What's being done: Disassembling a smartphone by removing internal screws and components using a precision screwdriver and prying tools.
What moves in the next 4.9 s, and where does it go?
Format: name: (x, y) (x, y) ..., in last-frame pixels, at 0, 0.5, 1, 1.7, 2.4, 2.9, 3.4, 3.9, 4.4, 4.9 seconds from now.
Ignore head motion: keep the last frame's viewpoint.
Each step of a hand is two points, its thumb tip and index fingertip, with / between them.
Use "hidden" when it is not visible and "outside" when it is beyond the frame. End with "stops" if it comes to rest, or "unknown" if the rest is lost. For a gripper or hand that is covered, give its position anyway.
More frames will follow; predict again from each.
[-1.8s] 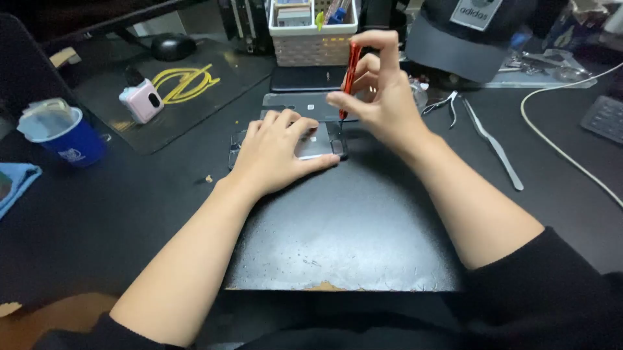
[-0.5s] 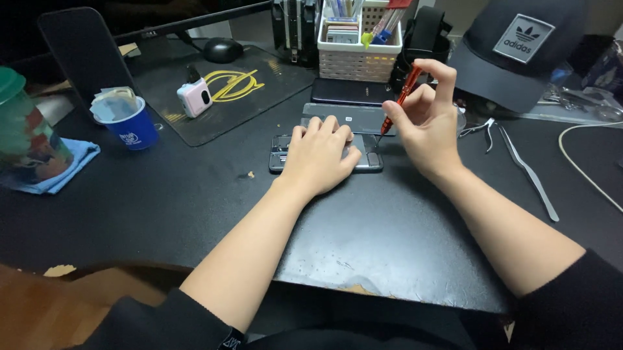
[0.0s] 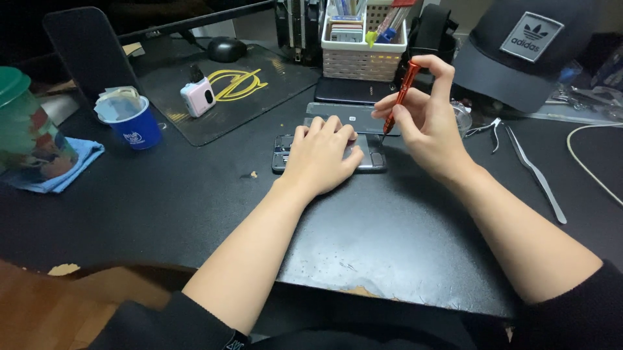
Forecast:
right hand: (396, 106)/(408, 67) (383, 109)/(404, 68) (375, 109)/(401, 69) (389, 109)/(395, 65) (383, 108)/(404, 65) (392, 107)/(402, 66) (379, 111)/(397, 63) (378, 112)/(400, 66) (382, 108)/(401, 65) (378, 111)/(404, 63)

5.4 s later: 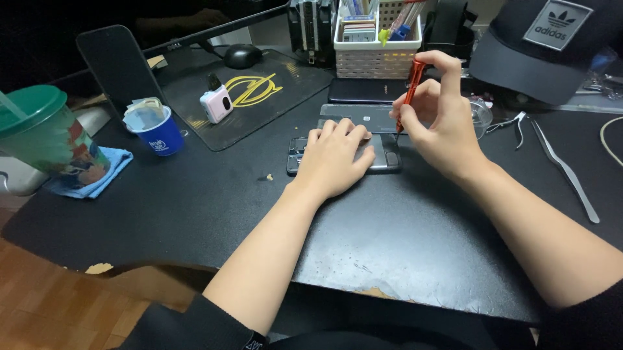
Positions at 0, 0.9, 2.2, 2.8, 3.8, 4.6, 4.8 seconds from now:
red precision screwdriver: (408, 100) (410, 100) (412, 99) (417, 93) (522, 54) (511, 54) (429, 89)
left hand: (371, 148)/(368, 139) (371, 148)/(369, 139) (397, 171)/(372, 139) stops
right hand: (402, 109)/(416, 61) (403, 108)/(419, 61) (398, 115)/(422, 60) (406, 107)/(430, 55) (510, 52)/(520, 51) (493, 44)/(505, 50) (420, 91)/(451, 51)

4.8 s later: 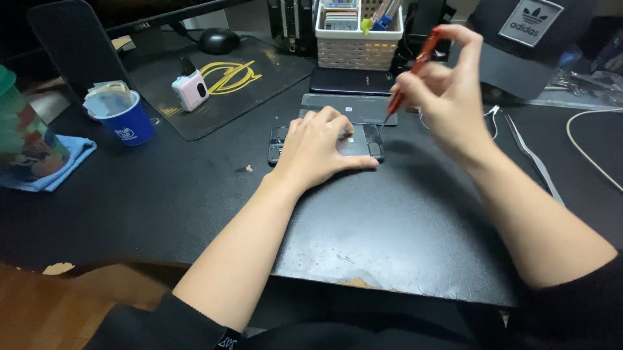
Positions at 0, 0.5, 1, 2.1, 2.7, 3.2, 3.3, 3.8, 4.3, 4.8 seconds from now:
red precision screwdriver: (410, 78) (393, 92) (386, 96) stops
left hand: (378, 165)/(348, 140) (378, 165)/(347, 143) (377, 166)/(347, 143) (360, 145)/(351, 140) (359, 147)/(351, 141) (359, 146)/(350, 142) (359, 145)/(349, 141) (356, 142)/(347, 142) stops
right hand: (401, 80)/(432, 40) (378, 98)/(408, 59) (374, 102)/(398, 59) (375, 104)/(392, 60) (372, 108)/(394, 58) (383, 104)/(389, 50) (375, 105)/(389, 51) (370, 104)/(382, 53) (374, 102)/(393, 53) (368, 104)/(391, 55)

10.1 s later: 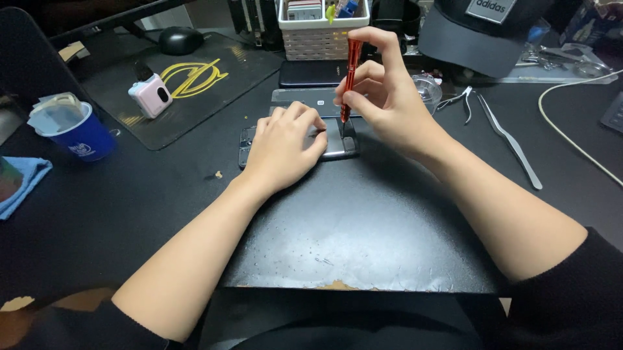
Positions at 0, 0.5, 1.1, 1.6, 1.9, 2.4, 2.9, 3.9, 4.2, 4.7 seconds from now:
red precision screwdriver: (349, 85) (349, 84) (345, 86) (347, 86) (349, 88) (350, 86) (363, 69) (457, 31) (457, 31) (378, 64)
right hand: (348, 97)/(350, 39) (346, 94)/(351, 39) (339, 99)/(344, 41) (343, 102)/(348, 35) (337, 102)/(350, 39) (342, 101)/(349, 43) (353, 81)/(373, 21) (451, 21)/(458, 27) (451, 23)/(457, 24) (372, 65)/(387, 29)

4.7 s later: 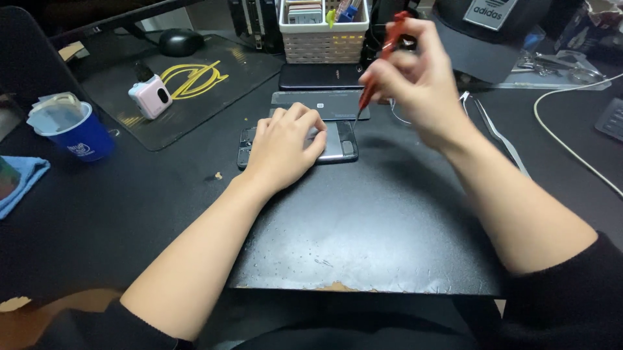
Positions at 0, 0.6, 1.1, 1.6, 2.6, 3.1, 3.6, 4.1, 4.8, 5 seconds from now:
red precision screwdriver: (379, 67) (355, 97) (349, 106) (350, 105) (344, 107) (343, 104) (351, 105) stops
right hand: (373, 68)/(388, 33) (346, 103)/(359, 59) (334, 123)/(350, 66) (340, 117)/(352, 62) (329, 121)/(340, 66) (340, 116)/(338, 64) (337, 116)/(355, 63) (337, 115)/(343, 55) (340, 112)/(351, 56) (344, 113)/(350, 53)

